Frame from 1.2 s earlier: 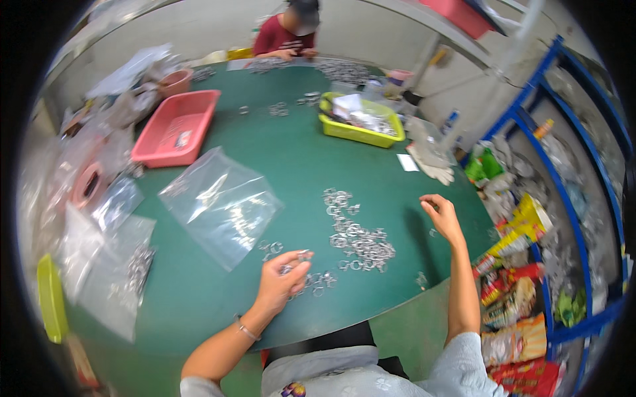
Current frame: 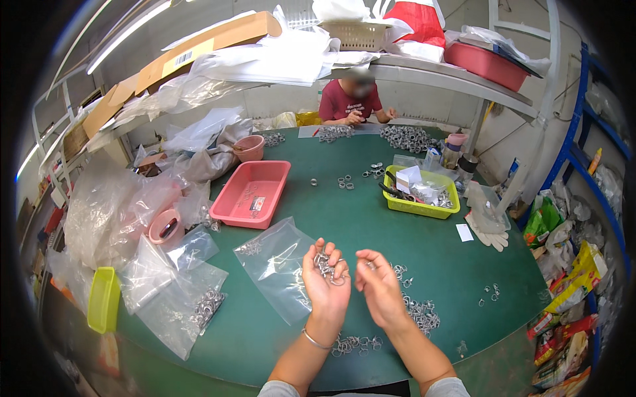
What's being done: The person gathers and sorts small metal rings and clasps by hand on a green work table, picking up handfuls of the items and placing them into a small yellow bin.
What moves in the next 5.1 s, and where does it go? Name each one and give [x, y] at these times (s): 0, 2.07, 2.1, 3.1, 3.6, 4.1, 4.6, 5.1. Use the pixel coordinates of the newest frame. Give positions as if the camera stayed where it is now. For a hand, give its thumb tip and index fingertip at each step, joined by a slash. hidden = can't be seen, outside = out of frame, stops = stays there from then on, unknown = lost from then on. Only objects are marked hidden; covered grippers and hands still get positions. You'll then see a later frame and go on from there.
handful of silver metal rings: [326, 267] [345, 273] [346, 273] [339, 269] [342, 268] [341, 269] [346, 270] [350, 269]
small bunch of silver metal rings: hidden [381, 272] [383, 271] [382, 276] [386, 271] [385, 269] [383, 270] [399, 262]
left hand: [310, 247]/[319, 243] [338, 252]/[348, 243] [338, 253]/[349, 244] [325, 249]/[338, 239] [330, 249]/[341, 239] [330, 247]/[340, 236] [333, 248]/[343, 237] [341, 252]/[349, 239]
right hand: [359, 265]/[356, 256] [361, 261]/[361, 258] [362, 260]/[362, 258] [358, 279]/[358, 262] [382, 249]/[370, 258] [364, 258]/[358, 258] [362, 260]/[361, 262] [398, 243]/[391, 248]

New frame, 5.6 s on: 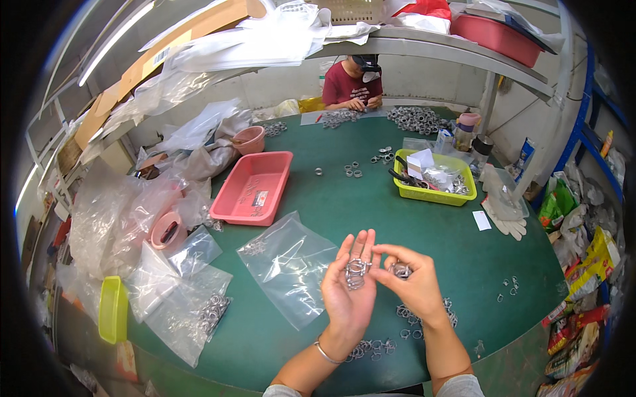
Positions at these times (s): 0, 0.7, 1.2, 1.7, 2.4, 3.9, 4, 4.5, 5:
handful of silver metal rings: [356, 273] [356, 274] [356, 276] [359, 279] [364, 284] [364, 286] [363, 285] [363, 285] [358, 283]
small bunch of silver metal rings: [400, 270] [406, 270] [405, 260] [390, 274] [406, 260] [387, 279] [384, 283] [400, 268] [412, 266]
right hand: [375, 273]/[375, 251] [404, 253]/[391, 255] [408, 238]/[402, 239] [368, 275]/[364, 255] [396, 250]/[398, 242] [368, 281]/[370, 271] [368, 285]/[369, 274] [382, 262]/[383, 260] [407, 243]/[405, 236]

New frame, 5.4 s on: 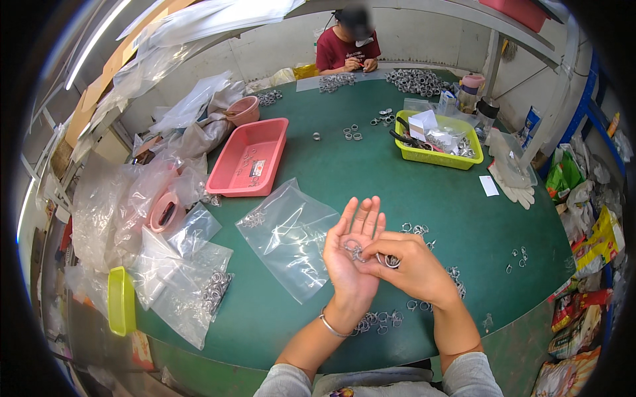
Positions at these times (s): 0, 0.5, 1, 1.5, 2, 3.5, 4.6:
handful of silver metal rings: [354, 250] [354, 248] [366, 244] [371, 246] [366, 281] [344, 288] hidden
small bunch of silver metal rings: [389, 259] [409, 226] [387, 251] [394, 265] [400, 277] [392, 290] hidden
left hand: [342, 219]/[355, 198] [345, 220]/[360, 199] [355, 221]/[371, 205] [370, 235]/[367, 216] [360, 268]/[377, 258] [359, 286]/[357, 268] [350, 276]/[351, 271]
right hand: [370, 268]/[369, 255] [391, 221]/[393, 214] [370, 255]/[370, 240] [388, 245]/[384, 241] [393, 254]/[389, 266] [386, 269]/[372, 275] [378, 281]/[377, 273]

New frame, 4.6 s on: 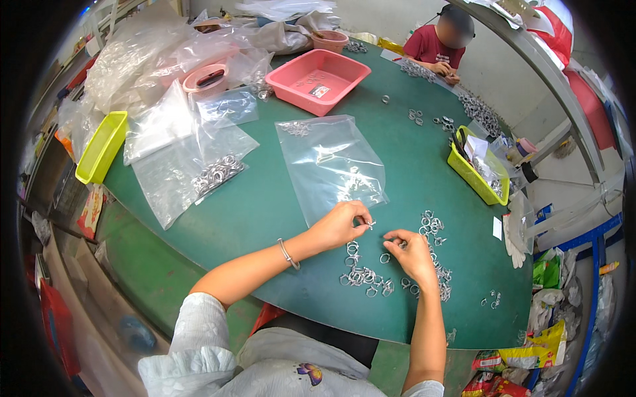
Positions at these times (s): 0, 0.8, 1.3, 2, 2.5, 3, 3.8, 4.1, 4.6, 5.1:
handful of silver metal rings: hidden [355, 245] [355, 247] [353, 235] [362, 234] [356, 236] [346, 238] [337, 222] [338, 229] [351, 243]
left hand: [366, 227]/[369, 223] [371, 259]/[376, 241] [368, 252]/[375, 235] [367, 246]/[373, 215] [354, 252]/[373, 210] [360, 259]/[374, 210] [349, 218]/[360, 226] [343, 202]/[352, 200] [345, 211]/[356, 215] [370, 252]/[374, 241]
right hand: [387, 246]/[389, 238] [381, 242]/[381, 244] [372, 243]/[373, 236] [393, 248]/[378, 237] [369, 246]/[372, 235] [402, 234]/[387, 228] [389, 234]/[388, 227] [355, 251]/[354, 243] [372, 260]/[374, 253] [385, 248]/[384, 241]

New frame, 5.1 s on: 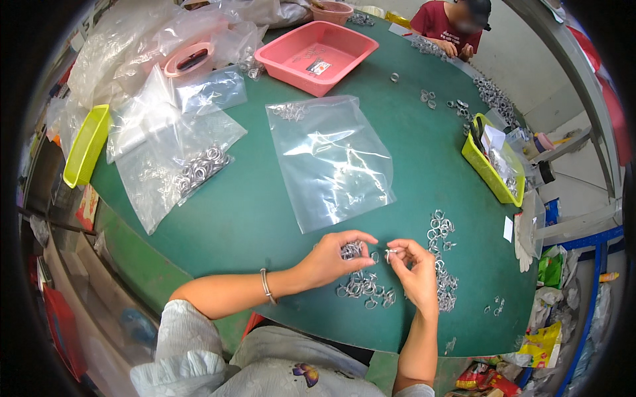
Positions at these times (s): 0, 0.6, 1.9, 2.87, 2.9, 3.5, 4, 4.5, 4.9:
handful of silver metal rings: [351, 250] [342, 250] [340, 244] [356, 254] [355, 254] [350, 258] [348, 263] [350, 263] [350, 257]
left hand: [372, 262]/[377, 248] [356, 228]/[367, 238] [350, 218]/[361, 233] [374, 264]/[377, 242] [376, 263]/[379, 242] [363, 245]/[376, 246] [366, 251]/[371, 261] [364, 241]/[378, 250] [358, 230]/[375, 236]
right hand: [388, 255]/[388, 247] [381, 261]/[381, 251] [357, 277]/[365, 270] [376, 256]/[374, 252] [376, 256]/[374, 254] [382, 252]/[384, 238] [369, 262]/[368, 243] [411, 243]/[393, 243] [375, 254]/[374, 245]

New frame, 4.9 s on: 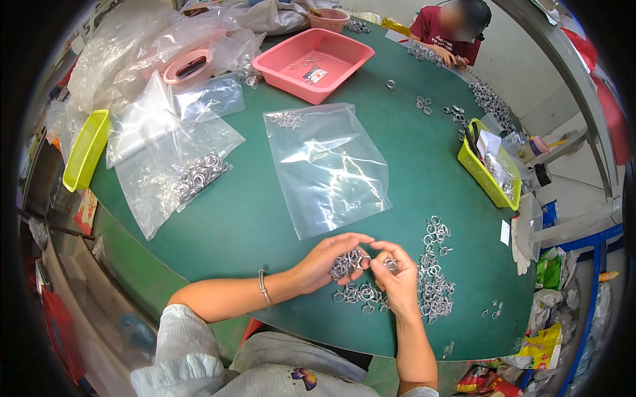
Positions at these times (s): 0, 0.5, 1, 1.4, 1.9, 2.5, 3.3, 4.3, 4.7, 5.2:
small bunch of silver metal rings: [390, 264] [396, 262] [391, 270] [393, 263] [391, 267] [397, 262] [397, 261] [383, 277] [387, 277] [388, 274]
left hand: [355, 236]/[373, 242] [357, 236]/[374, 245] [363, 247]/[378, 249] [363, 257]/[378, 255] [361, 248]/[375, 247] [363, 253]/[375, 253] [348, 225]/[372, 237] [366, 250]/[375, 256] [368, 262]/[373, 257] [364, 259]/[372, 255]
right hand: [373, 259]/[372, 250] [411, 248]/[400, 250] [368, 262]/[367, 256] [391, 258]/[390, 254] [370, 261]/[366, 252] [402, 245]/[393, 254] [409, 240]/[391, 243] [381, 255]/[376, 268] [387, 251]/[382, 268] [370, 260]/[370, 268]

